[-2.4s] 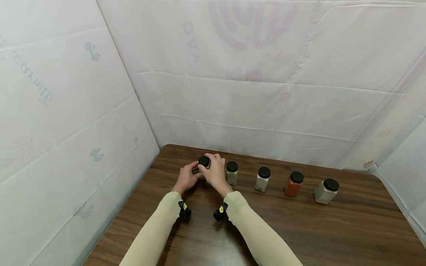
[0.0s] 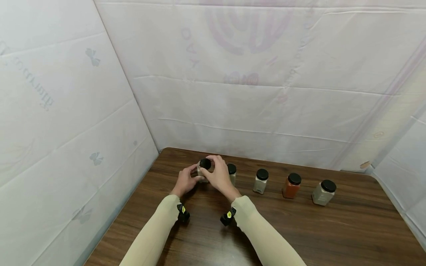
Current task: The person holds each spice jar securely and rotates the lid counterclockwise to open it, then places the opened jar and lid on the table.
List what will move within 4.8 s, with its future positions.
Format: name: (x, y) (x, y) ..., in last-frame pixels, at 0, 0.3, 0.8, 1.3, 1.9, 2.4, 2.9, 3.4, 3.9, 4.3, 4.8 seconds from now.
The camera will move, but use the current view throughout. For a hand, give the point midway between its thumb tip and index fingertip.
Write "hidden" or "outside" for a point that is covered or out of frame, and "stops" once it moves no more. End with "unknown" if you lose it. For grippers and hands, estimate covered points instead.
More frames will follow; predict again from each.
black round spice jar lid: (205, 163) (207, 165) (208, 168) (207, 176) (206, 187) (205, 196) (205, 199) stops
right hand: (197, 164) (199, 165) (200, 168) (201, 176) (200, 188) (198, 197) (198, 200) stops

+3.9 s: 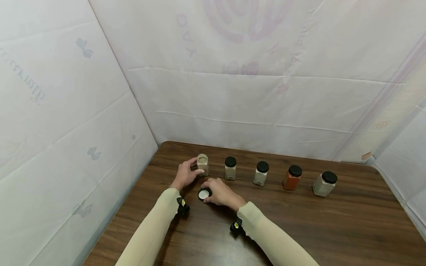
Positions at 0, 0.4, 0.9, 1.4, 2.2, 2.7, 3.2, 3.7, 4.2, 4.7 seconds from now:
right hand: (197, 195) (196, 195) (196, 195) (195, 193) (197, 190) (203, 189) (211, 187) (220, 183) (229, 178) (232, 173)

